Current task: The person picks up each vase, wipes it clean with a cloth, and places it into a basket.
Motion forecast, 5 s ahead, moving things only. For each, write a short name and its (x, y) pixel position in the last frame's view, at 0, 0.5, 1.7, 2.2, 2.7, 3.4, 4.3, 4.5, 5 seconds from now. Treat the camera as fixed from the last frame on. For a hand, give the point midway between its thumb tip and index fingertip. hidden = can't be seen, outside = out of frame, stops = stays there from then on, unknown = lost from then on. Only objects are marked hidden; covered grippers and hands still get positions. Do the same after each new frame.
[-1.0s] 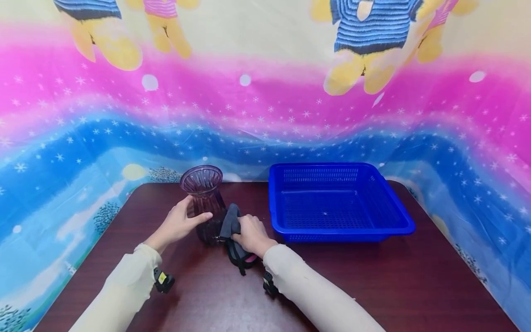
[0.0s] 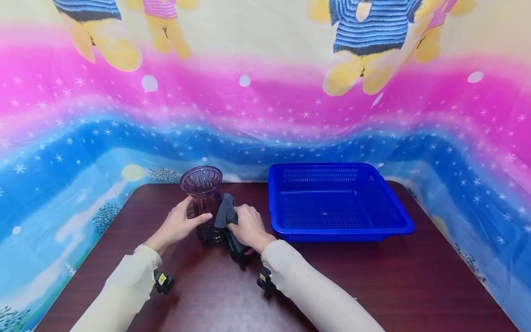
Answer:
dark gray cloth: (229, 226) (223, 213) (230, 227) (232, 234) (233, 236) (233, 236) (227, 223) (225, 217) (223, 211)
right hand: (229, 222) (224, 211) (230, 223) (232, 232) (235, 235) (233, 233) (226, 219) (224, 213) (222, 205)

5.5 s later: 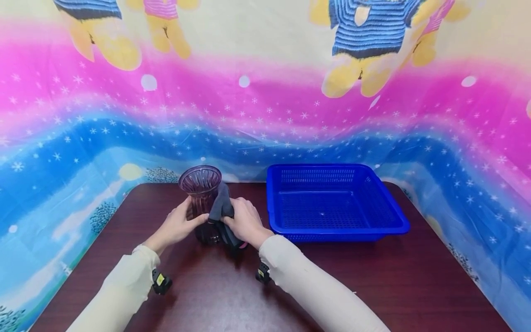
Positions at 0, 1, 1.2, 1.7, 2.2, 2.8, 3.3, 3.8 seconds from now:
dark gray cloth: (224, 216) (230, 233) (232, 234) (231, 235) (230, 231) (222, 213) (222, 212) (228, 227)
right hand: (223, 213) (231, 231) (232, 233) (233, 233) (230, 228) (223, 211) (222, 211) (228, 225)

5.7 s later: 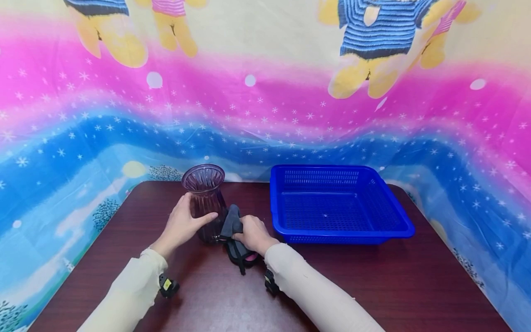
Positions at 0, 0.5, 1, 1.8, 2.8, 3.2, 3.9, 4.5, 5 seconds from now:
dark gray cloth: (234, 235) (234, 235) (234, 235) (232, 232) (225, 211) (228, 222) (233, 235) stops
right hand: (236, 234) (237, 234) (236, 235) (231, 229) (224, 210) (227, 222) (234, 233) (236, 236) (234, 233)

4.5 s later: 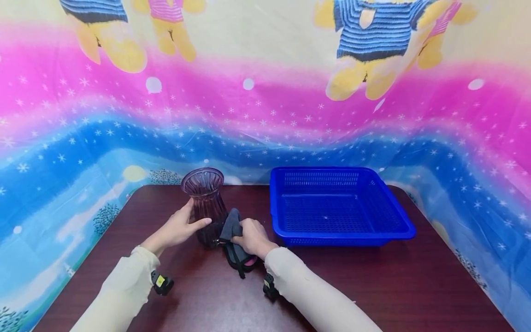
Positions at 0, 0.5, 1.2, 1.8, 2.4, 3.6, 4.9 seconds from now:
dark gray cloth: (233, 239) (234, 238) (228, 225) (224, 214) (228, 222) (233, 237) (232, 235)
right hand: (236, 239) (233, 235) (227, 222) (224, 208) (226, 220) (234, 236) (233, 231)

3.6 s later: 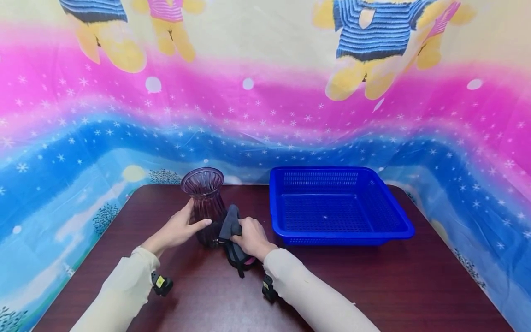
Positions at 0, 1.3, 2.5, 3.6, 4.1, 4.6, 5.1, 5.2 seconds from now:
dark gray cloth: (232, 237) (232, 234) (224, 213) (226, 217) (228, 223) (231, 228) (233, 232) (233, 233)
right hand: (234, 236) (233, 231) (223, 210) (226, 213) (228, 219) (229, 226) (232, 230) (232, 231)

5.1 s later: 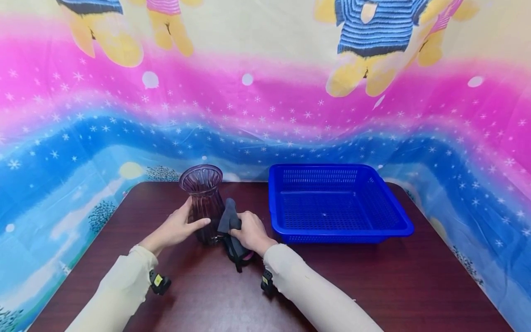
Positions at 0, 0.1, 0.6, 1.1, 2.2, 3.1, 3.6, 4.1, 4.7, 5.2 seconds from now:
dark gray cloth: (231, 231) (231, 232) (232, 234) (230, 229) (223, 211) (228, 224) (231, 229) (232, 233) stops
right hand: (230, 228) (231, 229) (233, 232) (230, 226) (222, 207) (227, 221) (230, 227) (232, 231) stops

